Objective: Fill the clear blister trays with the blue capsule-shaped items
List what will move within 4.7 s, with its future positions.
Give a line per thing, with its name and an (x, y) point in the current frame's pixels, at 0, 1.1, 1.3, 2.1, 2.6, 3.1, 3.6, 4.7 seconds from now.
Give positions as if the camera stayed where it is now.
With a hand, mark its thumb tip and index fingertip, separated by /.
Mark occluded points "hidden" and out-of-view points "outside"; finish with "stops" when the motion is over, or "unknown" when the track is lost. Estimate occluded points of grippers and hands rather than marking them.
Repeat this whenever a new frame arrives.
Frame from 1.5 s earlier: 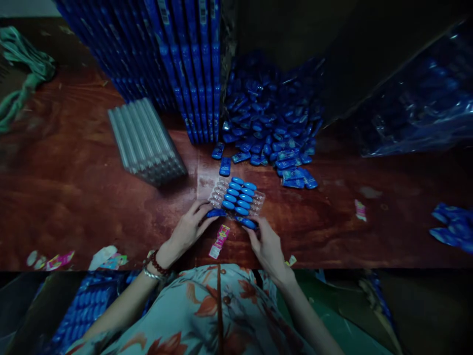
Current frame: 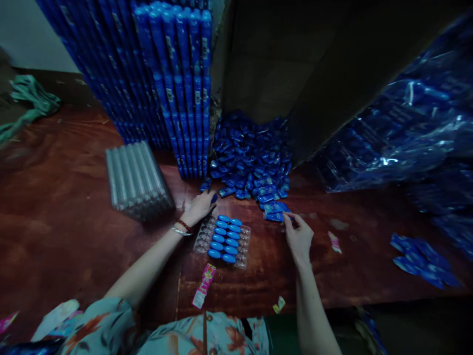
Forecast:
blue capsule-shaped item: (214, 198) (192, 220) (191, 217) (205, 213) (211, 219) stops
blue capsule-shaped item: (274, 216) (264, 238) (260, 234) (253, 229) (244, 228) stops
blue capsule-shaped item: (205, 184) (205, 184) (205, 184) (205, 184) (205, 184) (206, 185) (185, 226) (206, 226)
blue capsule-shaped item: (227, 191) (227, 191) (227, 191) (227, 191) (227, 191) (225, 193) (270, 234) (245, 236)
left hand: (215, 202)/(215, 195) (190, 230)/(194, 217) (183, 230)/(199, 217) (200, 214)/(202, 210) (207, 221)/(213, 222) (209, 193)/(212, 181) (179, 231)/(183, 222) (206, 232)/(214, 225)
right hand: (285, 213)/(283, 214) (261, 240)/(268, 234) (261, 234)/(265, 228) (257, 233)/(254, 228) (253, 231)/(247, 230) (235, 196)/(225, 190) (273, 238)/(273, 230) (254, 243)/(248, 229)

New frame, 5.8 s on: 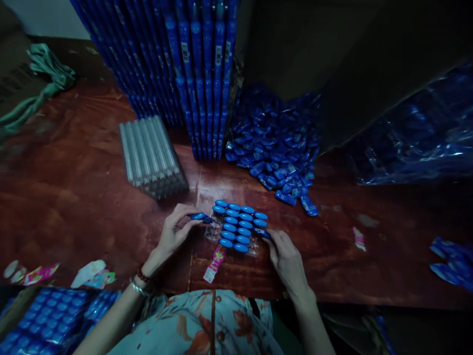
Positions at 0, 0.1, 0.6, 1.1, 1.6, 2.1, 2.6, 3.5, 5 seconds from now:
blue capsule-shaped item: (200, 217) (204, 219) (213, 214) stops
blue capsule-shaped item: (262, 234) (258, 232) (257, 230) stops
blue capsule-shaped item: hidden hidden hidden hidden hidden hidden (261, 180) (209, 220) hidden
blue capsule-shaped item: (286, 197) (286, 197) (286, 197) (286, 197) (286, 197) (283, 202) (272, 242) (252, 234) (256, 236)
left hand: (200, 219)/(200, 215) (202, 222)/(205, 217) (209, 220)/(217, 215) (219, 221)/(221, 222) (213, 220)/(220, 215) (256, 181)/(263, 181) (253, 181)/(258, 178) (204, 226)/(212, 226) (236, 205)/(239, 193)
right hand: (270, 240)/(263, 230) (270, 238)/(258, 230) (263, 233)/(254, 236) (257, 232)/(251, 234) (276, 223)/(273, 212) (284, 210)/(282, 203) (276, 246)/(273, 238) (257, 241)/(251, 227) (271, 204)/(278, 189)

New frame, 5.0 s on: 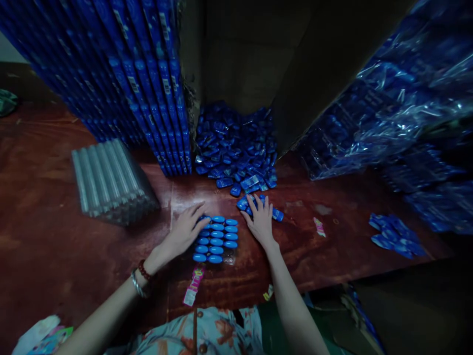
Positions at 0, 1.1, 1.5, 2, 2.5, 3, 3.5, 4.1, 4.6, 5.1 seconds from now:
blue capsule-shaped item: hidden (168, 250) (182, 248) (190, 247) (187, 247) stops
blue capsule-shaped item: hidden (258, 218) (243, 257) (231, 255) (231, 249) stops
blue capsule-shaped item: hidden (236, 190) (236, 190) (236, 190) (236, 190) (236, 190) (238, 186) (168, 238) (169, 267) (182, 255)
blue capsule-shaped item: hidden hidden (251, 208) (251, 208) (251, 208) (251, 208) (256, 209) (251, 260) (247, 266) (227, 262)
blue capsule-shaped item: hidden hidden (261, 210) (261, 210) (261, 210) (261, 210) (267, 211) (262, 262) stops
left hand: (207, 218)/(210, 205) (165, 253)/(165, 246) (175, 255)/(185, 249) (194, 257)/(192, 261) (185, 253)/(183, 228) (183, 210)/(190, 204) (236, 194)/(240, 188) (158, 240)/(163, 228) (161, 273)/(161, 260) (166, 271)/(185, 258)
right hand: (243, 210)/(247, 195) (262, 215)/(265, 210) (248, 262)/(251, 254) (237, 264)/(223, 255) (227, 258)/(231, 237) (260, 229)/(256, 219) (252, 219)/(249, 209) (258, 257)/(256, 252) (249, 272)/(248, 262) (240, 272)/(224, 259)

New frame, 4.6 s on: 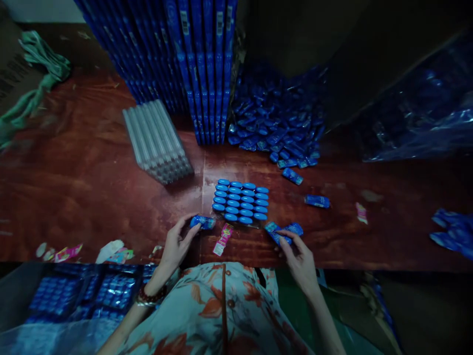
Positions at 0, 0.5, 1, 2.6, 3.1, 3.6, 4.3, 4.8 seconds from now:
clear blister tray: (239, 204) (239, 204) (240, 205) (232, 198) (216, 94) outside outside outside
blue capsule-shaped item: (223, 182) (223, 182) (223, 182) (213, 180) hidden hidden hidden hidden
blue capsule-shaped item: (262, 190) (262, 190) (262, 190) (249, 183) hidden hidden hidden hidden
blue capsule-shaped item: (262, 196) (262, 196) (262, 196) (250, 189) hidden hidden hidden hidden
blue capsule-shaped item: (220, 194) (220, 194) (220, 194) (210, 192) hidden hidden hidden hidden
blue capsule-shaped item: (262, 203) (262, 203) (262, 203) (250, 195) hidden hidden hidden hidden
blue capsule-shaped item: (261, 209) (261, 209) (261, 209) (250, 202) hidden hidden hidden hidden
blue capsule-shaped item: (260, 217) (260, 217) (260, 217) (252, 207) hidden hidden hidden hidden
blue capsule-shaped item: (202, 223) (214, 215) (219, 213) (214, 210) hidden hidden hidden hidden
blue capsule-shaped item: (276, 234) (258, 226) (260, 226) hidden hidden hidden hidden hidden
left hand: (199, 225)/(197, 216) (202, 224)/(219, 217) (206, 221)/(223, 216) (205, 194)/(207, 181) unknown
right hand: (278, 238)/(276, 231) (269, 237)/(256, 223) (263, 233)/(248, 226) unknown

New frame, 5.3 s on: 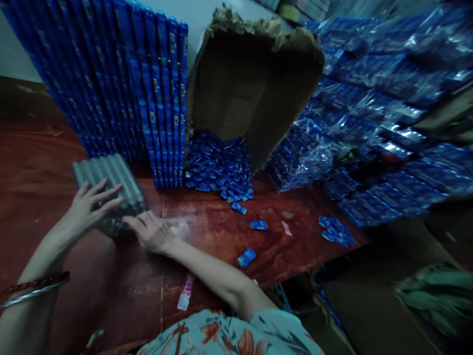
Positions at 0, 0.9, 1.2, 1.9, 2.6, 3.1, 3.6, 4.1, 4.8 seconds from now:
clear blister tray: hidden (193, 243) (215, 241) (218, 236) stops
blue capsule-shaped item: (246, 257) (249, 254) (241, 221) (236, 217) (239, 221) (224, 217) (223, 219) (224, 217) (226, 214)
blue capsule-shaped item: (239, 208) (239, 208) (239, 208) (239, 208) (239, 208) (239, 208) (239, 208) (239, 208) (243, 222)
right hand: (135, 231)/(123, 224) (246, 257)/(252, 241) (237, 224)/(247, 215) (240, 212)/(239, 207) (237, 227)/(238, 223) (223, 228)/(218, 228) (225, 230)/(216, 228) (223, 229)/(216, 225) (243, 228)/(244, 222)

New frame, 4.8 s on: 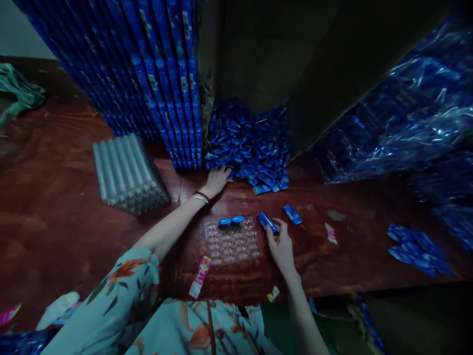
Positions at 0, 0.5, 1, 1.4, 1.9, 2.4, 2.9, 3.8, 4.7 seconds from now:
clear blister tray: (232, 241) (232, 241) (232, 241) (232, 241) (228, 240) (223, 236) stops
blue capsule-shaped item: (268, 223) (243, 228) (239, 232) (238, 228) stops
blue capsule-shaped item: (228, 176) (197, 203) (221, 226) (225, 225) (225, 222) stops
blue capsule-shaped item: hidden (211, 193) (211, 193) (211, 193) (211, 193) (209, 197) (203, 231) (211, 216) (223, 227)
blue capsule-shaped item: (293, 215) (293, 215) (293, 215) (293, 215) (293, 215) (278, 220) (243, 246) (235, 231) (234, 232)
left hand: (230, 180)/(230, 171) (196, 206)/(198, 200) (218, 231)/(223, 224) (219, 229)/(227, 225) (220, 225)/(229, 218) (207, 200)/(207, 198) (203, 232)/(201, 226) (209, 214)/(207, 209) (213, 230)/(223, 225)
right hand: (268, 227)/(270, 219) (251, 235)/(240, 229) (244, 236)/(238, 228) (243, 234)/(238, 227) (250, 236)/(245, 222) (279, 226)/(279, 216) (246, 250)/(243, 239) (242, 239)/(236, 227) (241, 236)/(232, 228)

